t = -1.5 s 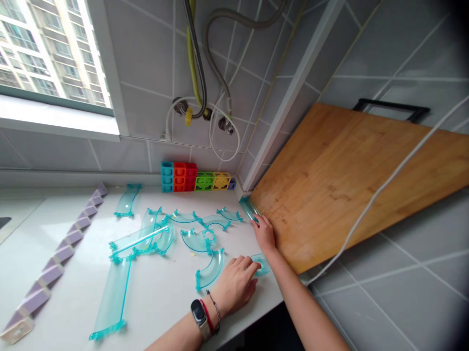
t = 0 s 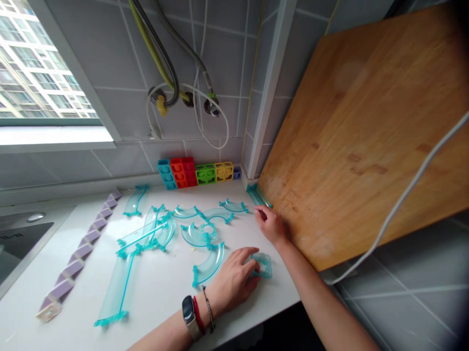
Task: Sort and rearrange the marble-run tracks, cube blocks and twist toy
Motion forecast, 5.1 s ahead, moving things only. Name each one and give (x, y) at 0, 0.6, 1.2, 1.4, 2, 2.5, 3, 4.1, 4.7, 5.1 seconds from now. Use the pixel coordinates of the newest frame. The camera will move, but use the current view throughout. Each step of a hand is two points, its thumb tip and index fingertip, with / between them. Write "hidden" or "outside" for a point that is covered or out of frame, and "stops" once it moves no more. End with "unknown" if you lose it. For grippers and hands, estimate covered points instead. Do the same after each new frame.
arched teal ramp track: (218, 214) (218, 214) (219, 213) (222, 211) (220, 212) (222, 226) (215, 226) (210, 219) (212, 222) (213, 223)
arched teal ramp track: (235, 208) (235, 208) (235, 208) (235, 208) (235, 208) (235, 208) (235, 206) (222, 216) (220, 221) (220, 222)
left hand: (256, 278)/(259, 275) (248, 269)/(256, 258) (256, 272)/(262, 267) (254, 271)/(262, 267) (240, 249)/(236, 230) (231, 236)/(228, 229) (214, 226)/(214, 231) (217, 224)/(210, 230) (218, 225)/(211, 231) (220, 225)/(213, 233)
right hand: (258, 211)/(253, 209) (244, 215)/(242, 218) (228, 221)/(226, 217) (232, 215)/(229, 211) (234, 204)/(233, 215) (231, 207)/(234, 229) (234, 217)/(234, 206) (226, 226)/(228, 219) (223, 233)/(223, 224) (223, 233)/(223, 224)

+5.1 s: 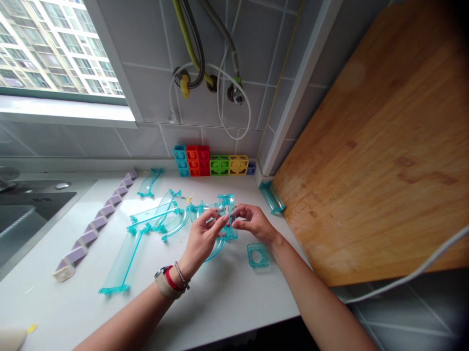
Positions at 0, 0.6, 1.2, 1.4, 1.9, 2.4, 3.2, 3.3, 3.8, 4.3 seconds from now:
arched teal ramp track: (223, 214) (225, 214) (227, 210) (232, 208) (233, 207) (234, 207) (234, 205) (236, 202) (247, 204) (247, 197)
arched teal ramp track: (230, 214) (230, 214) (232, 210) (235, 208) (237, 207) (238, 207) (236, 205) (238, 202) (249, 204) (249, 197)
left hand: (230, 217)/(221, 224) (226, 218)/(225, 222) (230, 220)/(228, 217) (240, 233)/(229, 210) (240, 234)/(224, 207) (240, 233)/(225, 207) (237, 225)/(231, 221) (236, 224)/(232, 215) (255, 269)/(262, 265) (253, 277)/(267, 270)
right hand: (232, 226)/(232, 217) (232, 225)/(234, 218) (233, 221)/(233, 213) (238, 216)/(238, 208) (240, 215)/(239, 207) (248, 207)/(243, 198) (240, 206)/(237, 210) (241, 203)/(240, 209) (249, 203)/(250, 207) (240, 205)/(239, 207)

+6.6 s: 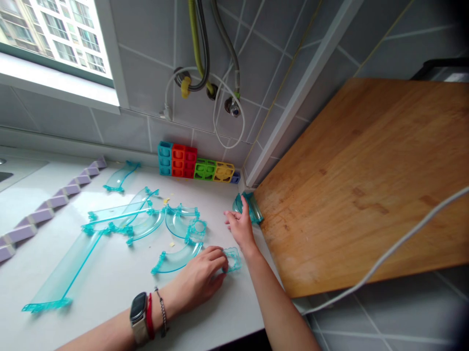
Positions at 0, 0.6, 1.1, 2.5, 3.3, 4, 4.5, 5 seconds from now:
square teal ring plate: (231, 259) (222, 229) (237, 281) (210, 219) stops
square teal ring plate: (196, 230) (196, 230) (196, 230) (216, 219) stops
left hand: (221, 273)/(229, 275) (212, 231)/(208, 235) (232, 302)/(234, 305) (208, 226)/(214, 215) (208, 225)/(212, 214) (206, 224)/(211, 215) stops
right hand: (227, 211)/(236, 200) (228, 209)/(221, 217) (201, 236)/(204, 215) (218, 224)/(221, 213) (220, 222)/(223, 212) (214, 233)/(224, 211) stops

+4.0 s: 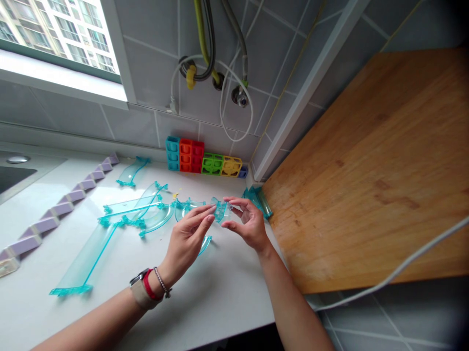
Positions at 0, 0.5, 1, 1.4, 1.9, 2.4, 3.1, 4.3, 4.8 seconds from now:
square teal ring plate: (219, 211) (218, 210) (218, 211) (218, 212) (216, 213) (216, 217) (215, 214) (215, 213) (200, 219)
left hand: (214, 218)/(219, 209) (214, 217)/(218, 210) (213, 216)/(219, 213) (214, 218)/(219, 220) (212, 215)/(214, 223) (213, 215)/(216, 223) (212, 217)/(218, 218) (209, 211)/(216, 216) (199, 200)/(203, 211)
right hand: (222, 227)/(232, 205) (220, 229)/(229, 207) (221, 226)/(229, 205) (225, 223)/(231, 204) (220, 224)/(226, 204) (222, 220)/(226, 205) (224, 215)/(227, 207) (231, 207)/(231, 208) (242, 203)/(235, 202)

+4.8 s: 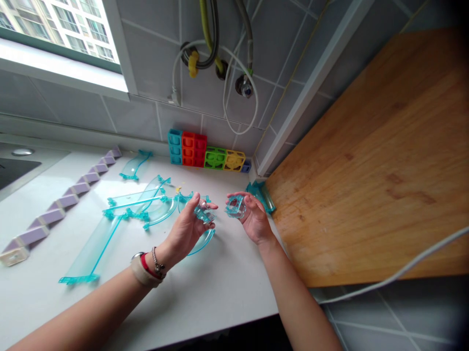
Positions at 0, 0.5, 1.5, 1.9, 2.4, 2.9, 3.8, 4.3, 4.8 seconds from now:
square teal ring plate: (203, 213) (211, 220) (209, 221) (211, 219) (213, 219) (240, 221) (259, 235) (270, 229) (274, 230)
square teal ring plate: (236, 206) (219, 217) (212, 220) (214, 218) (216, 219) (241, 219) (260, 233) (270, 226) (274, 227)
left hand: (202, 193)/(206, 204) (212, 201)/(212, 193) (213, 203)/(217, 202) (212, 202)/(214, 198) (204, 198)/(216, 198) (208, 202)/(216, 202) (240, 259)/(234, 264) (238, 261)/(233, 265) (235, 259)/(235, 262)
right hand: (246, 197)/(238, 195) (222, 230)/(221, 202) (212, 231)/(214, 206) (213, 234)/(213, 203) (213, 232)/(211, 204) (231, 226)/(233, 205) (264, 249)/(251, 224) (278, 238)/(269, 219) (243, 247)/(240, 247)

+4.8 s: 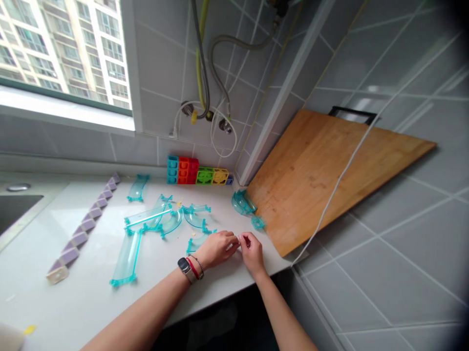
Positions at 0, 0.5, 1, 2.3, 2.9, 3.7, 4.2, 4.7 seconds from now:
quarter-circle teal track: (199, 243) (199, 243) (201, 243) (175, 231) (176, 229) (180, 230) (184, 230) (186, 229)
quarter-circle teal track: (193, 220) (193, 220) (193, 220) (205, 220) (205, 218) (194, 225) stops
left hand: (236, 245)/(236, 248) (206, 251)/(209, 235) (202, 256)/(199, 256) (173, 235)/(166, 239) (177, 238)/(170, 241) (187, 245)/(178, 244) (192, 249)/(185, 245) (193, 252)/(186, 246)
right hand: (241, 236)/(238, 238) (240, 238)/(236, 242) (241, 238)/(238, 243) (222, 221)/(211, 223) (219, 227)/(211, 226) (203, 244)/(199, 238) stops

